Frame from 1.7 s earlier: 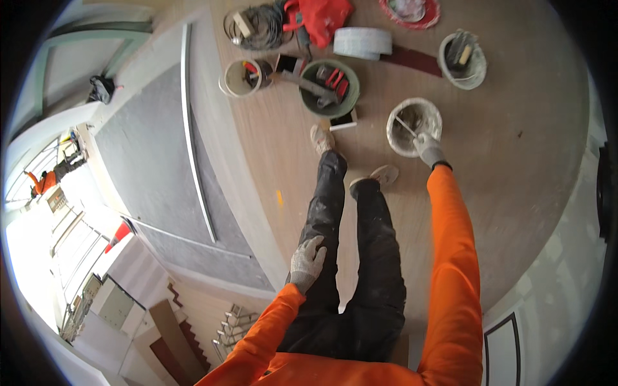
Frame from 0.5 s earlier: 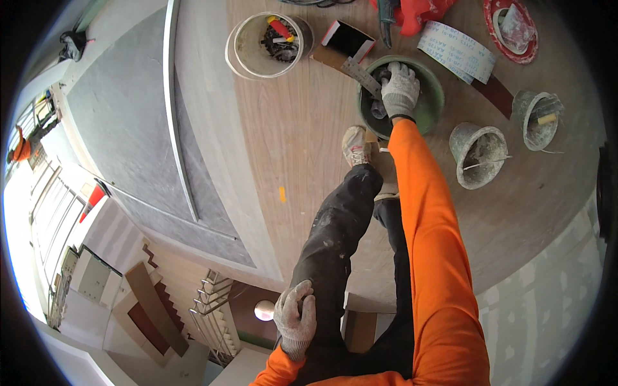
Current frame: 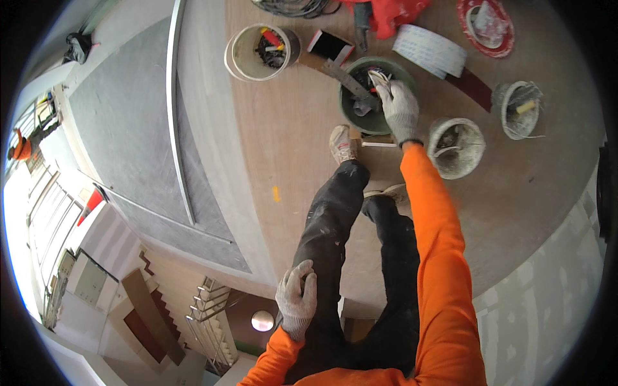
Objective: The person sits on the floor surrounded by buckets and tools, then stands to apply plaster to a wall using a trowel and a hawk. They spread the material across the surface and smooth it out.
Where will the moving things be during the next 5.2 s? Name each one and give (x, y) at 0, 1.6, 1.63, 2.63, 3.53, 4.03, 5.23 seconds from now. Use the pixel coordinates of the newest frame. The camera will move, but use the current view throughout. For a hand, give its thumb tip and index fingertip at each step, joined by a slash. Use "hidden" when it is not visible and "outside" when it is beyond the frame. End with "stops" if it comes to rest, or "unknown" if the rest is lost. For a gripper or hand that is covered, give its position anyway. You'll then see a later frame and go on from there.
folded worn sandpaper: (379, 79) outside outside outside (515, 232) (478, 124) (413, 82)
small white sanding block: hidden outside outside hidden (508, 214) hidden (470, 57)
left hand: (309, 276)/(309, 265) outside outside unknown

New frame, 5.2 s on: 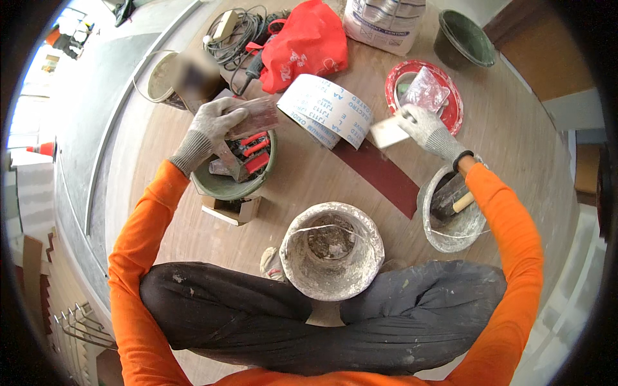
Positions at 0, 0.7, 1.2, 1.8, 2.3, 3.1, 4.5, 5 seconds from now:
folded worn sandpaper: (254, 115) (253, 163) stops
small white sanding block: (389, 132) (401, 155) (414, 155) stops
red-handled snips: (254, 144) (254, 144) (254, 144) (254, 144) (259, 142) (227, 113) (355, 157) (346, 180)
maroon sandpaper roll with white backing: (327, 114) (327, 114) (327, 114) (327, 114) (327, 114) (327, 114) (307, 97) (297, 92)
left hand: (245, 115)/(246, 110) (244, 153)/(242, 145) (243, 140)/(238, 130) (240, 138)/(235, 130) (264, 149)/(263, 131) (219, 101)/(221, 101) (397, 132)/(388, 131) (365, 104)/(368, 112)
right hand: (401, 121)/(400, 120) (403, 156)/(406, 145) (388, 194)/(386, 154) (392, 203)/(379, 162) (394, 196)/(389, 151) (397, 191)/(391, 158) (414, 132)/(393, 80) (356, 164)/(342, 151)

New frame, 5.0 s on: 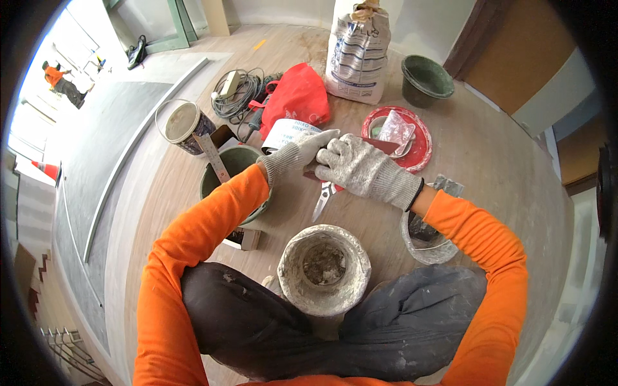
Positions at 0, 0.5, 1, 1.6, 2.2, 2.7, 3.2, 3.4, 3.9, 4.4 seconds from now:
red-handled snips: (327, 191) (360, 104) (373, 105) (386, 97) (385, 114) (390, 111) (397, 118) (393, 118) (388, 122) (377, 135)
maroon sandpaper roll with white backing: (291, 135) (287, 138) (291, 140) (287, 141) (280, 138) (295, 154) (307, 168) (299, 168) (296, 165) (288, 153)
left hand: (338, 138)/(342, 144) (337, 126)/(344, 137) (352, 150)/(352, 156) (337, 166)/(342, 160) (320, 146)/(313, 123) (325, 111)/(336, 83) (325, 137)/(333, 112) (327, 136)/(330, 115) (319, 121)/(329, 98) (295, 91)/(302, 82)
right hand: (334, 180)/(323, 171) (360, 81)/(347, 97) (354, 93)/(352, 103) (378, 77)/(374, 86) (371, 114)/(369, 114) (371, 125)/(369, 108) (379, 125)/(375, 114) (376, 123)/(373, 112) (371, 130)/(366, 114) (372, 138)/(364, 121)

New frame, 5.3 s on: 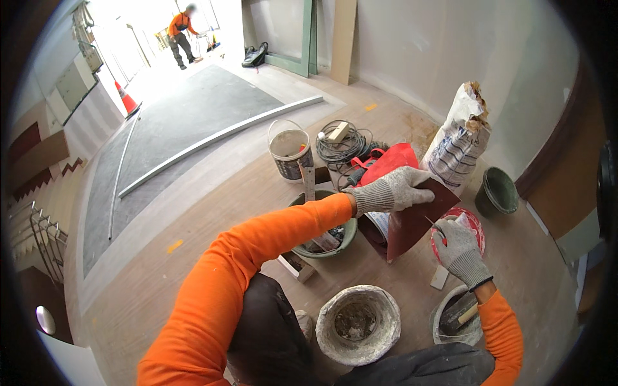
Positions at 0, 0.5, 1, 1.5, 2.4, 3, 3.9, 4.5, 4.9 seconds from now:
red-handled snips: (439, 232) (441, 232) (440, 234) (444, 231) (445, 228) (434, 230) (435, 234) (413, 295) (407, 301)
maroon sandpaper roll with white backing: (380, 229) (382, 229) (381, 227) (381, 226) (368, 217) (364, 218) (368, 225) (378, 240) (370, 226)
left hand: (430, 200)/(434, 190) (422, 201)/(429, 193) (425, 214)/(429, 207) (418, 203)/(418, 199) (416, 198)/(416, 194) (422, 202)/(410, 198) (417, 196)/(416, 192) (407, 202)/(409, 197) (408, 213)/(404, 212)
right hand: (439, 236)/(440, 227) (439, 237)/(442, 229) (439, 239)/(441, 231) (444, 236)/(444, 215) (448, 236)/(444, 216) (437, 237)/(438, 230) (435, 245)/(436, 231) (404, 304)/(416, 288) (404, 306)/(414, 288)

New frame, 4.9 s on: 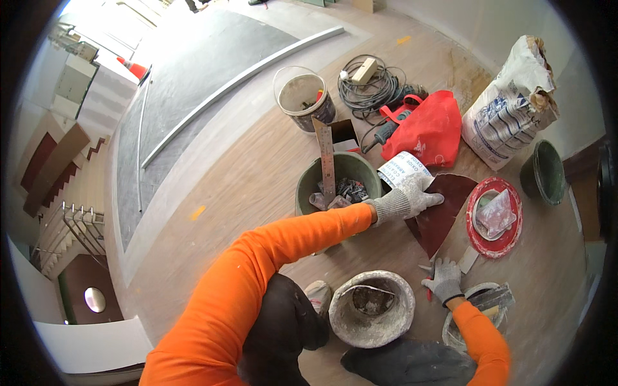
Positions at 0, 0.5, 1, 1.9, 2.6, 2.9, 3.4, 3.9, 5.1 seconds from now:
red-handled snips: (430, 280) (442, 276) (442, 276) (442, 276) hidden hidden hidden hidden hidden
maroon sandpaper roll with white backing: (405, 175) (400, 186) (394, 195) (394, 199) (415, 215) (425, 206) (425, 206) hidden hidden
maroon sandpaper piece: hidden hidden hidden (356, 336) (138, 208) (99, 244) (86, 219) (96, 96) (141, 47)
left hand: (443, 201)/(440, 195) (418, 218)/(421, 212) (396, 240)/(390, 177) (407, 299)/(377, 302) (133, 174)/(140, 180) (97, 215)/(106, 218) (89, 189)/(96, 208) (99, 86)/(102, 97) (139, 46)/(140, 52)
right hand: (425, 284)/(440, 265) (455, 238)/(445, 231) (418, 272)/(421, 269) (384, 336)/(388, 317) (492, 308)/(515, 301) (326, 312)/(336, 319) (208, 105)/(201, 117) outside outside

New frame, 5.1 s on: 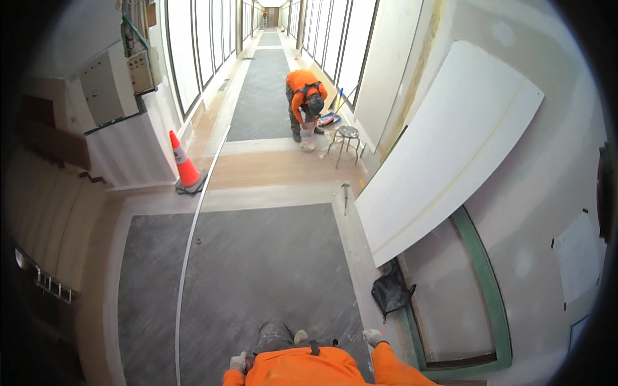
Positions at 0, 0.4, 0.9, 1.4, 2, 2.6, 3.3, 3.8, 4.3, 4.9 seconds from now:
maroon sandpaper piece: (249, 363) (237, 288) (234, 205) (237, 174) (241, 147) (267, 135) (273, 126) (274, 129) (288, 148) (286, 141)
left hand: (243, 354)/(242, 363) (226, 298)/(225, 308) (233, 191)/(230, 200) (252, 172)/(249, 181) (241, 139)/(238, 145) (267, 129)/(265, 131) (275, 123)/(272, 126) (279, 128)/(276, 131) (289, 143)/(287, 146) (289, 138)/(287, 141)
right hand: (359, 334)/(361, 337) (335, 256)/(336, 260) (337, 252)/(336, 255) (333, 175)/(334, 180) (309, 153)/(310, 157) (325, 135)/(326, 136) (316, 128)/(315, 131) (300, 138)/(299, 141) (296, 146)/(297, 150) (294, 148)/(294, 150)

